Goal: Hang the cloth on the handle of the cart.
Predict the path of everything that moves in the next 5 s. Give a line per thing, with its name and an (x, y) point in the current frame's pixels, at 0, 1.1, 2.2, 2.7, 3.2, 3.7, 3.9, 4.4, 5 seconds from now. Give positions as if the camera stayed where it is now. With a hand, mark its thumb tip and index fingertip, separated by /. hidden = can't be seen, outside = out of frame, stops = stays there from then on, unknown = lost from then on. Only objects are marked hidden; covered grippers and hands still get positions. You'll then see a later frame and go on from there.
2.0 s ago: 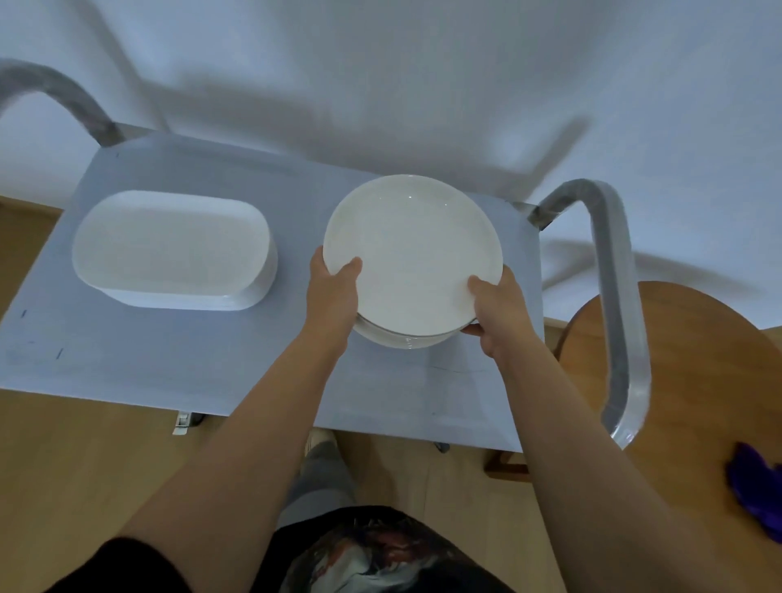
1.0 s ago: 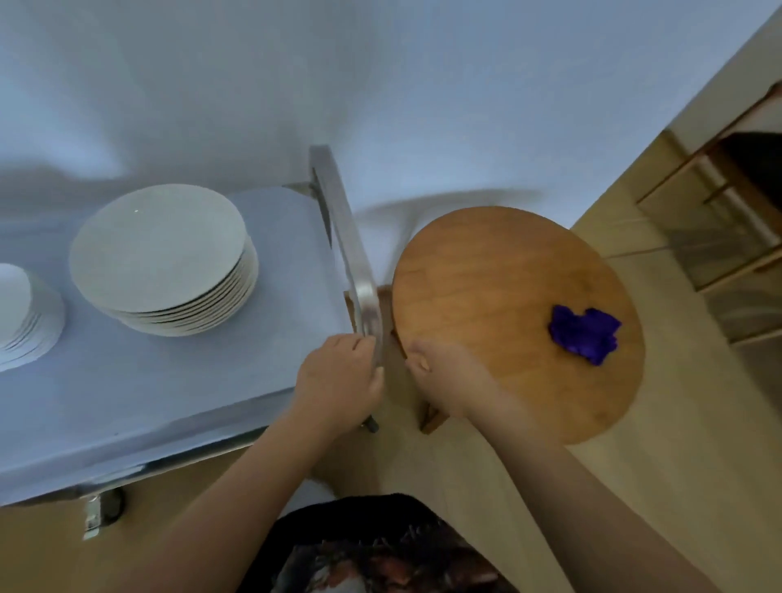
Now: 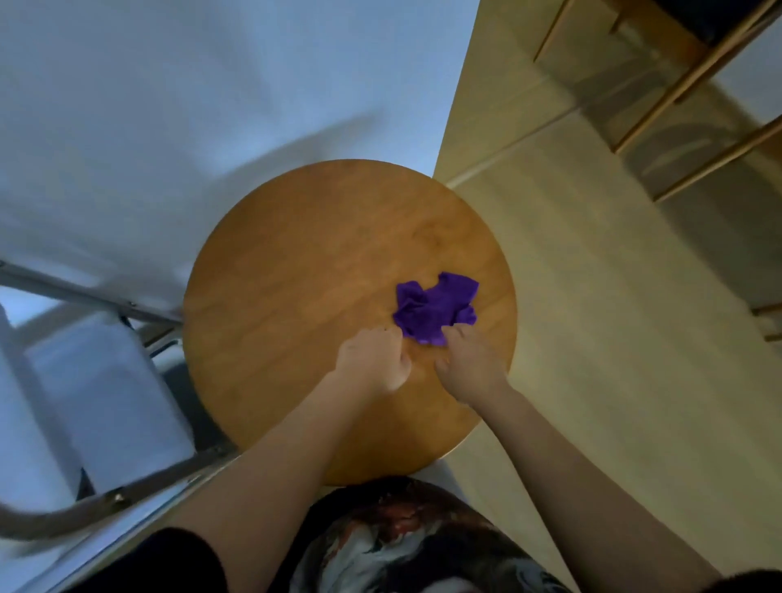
purple cloth: (435, 308) (232, 417) outside outside (40, 427) (30, 481) (17, 541) outside outside
left hand: (409, 348)/(396, 336) (172, 395)/(194, 390) outside outside outside outside outside unknown
right hand: (437, 349)/(441, 327) (171, 436)/(197, 381) unknown

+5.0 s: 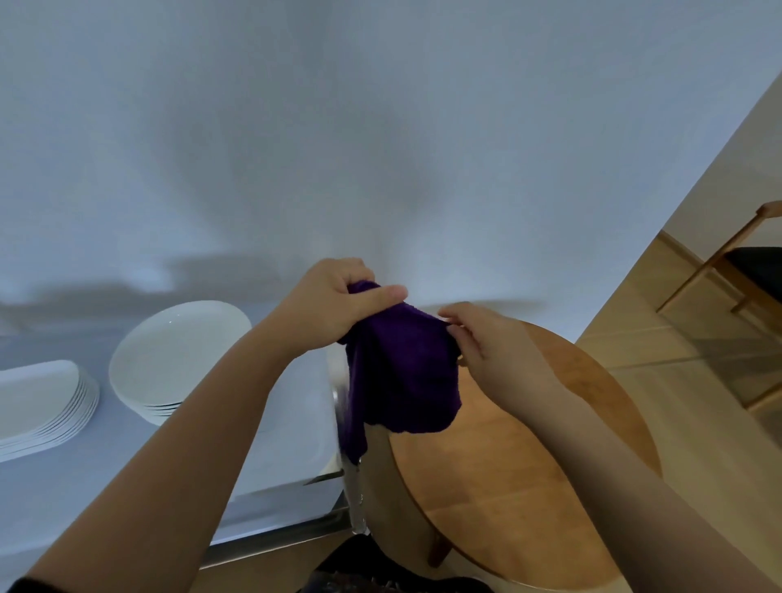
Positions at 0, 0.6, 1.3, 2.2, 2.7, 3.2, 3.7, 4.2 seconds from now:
purple cloth: (401, 367) (366, 361) (394, 340) (399, 421) (367, 411) (328, 372) (311, 343) (358, 348)
left hand: (403, 287)/(367, 309) (389, 270)/(359, 292) (374, 311)/(378, 285) (348, 362)/(393, 401) (341, 360)/(347, 345) (277, 330)/(279, 304) (323, 257)/(326, 237) (397, 299)/(404, 290)
right hand: (450, 317)/(435, 307) (397, 359)/(393, 337) (458, 243)/(455, 229) (391, 392)/(381, 389) (370, 367)/(364, 385) (377, 350)/(372, 344) (336, 361)/(324, 368) (381, 377)/(373, 381)

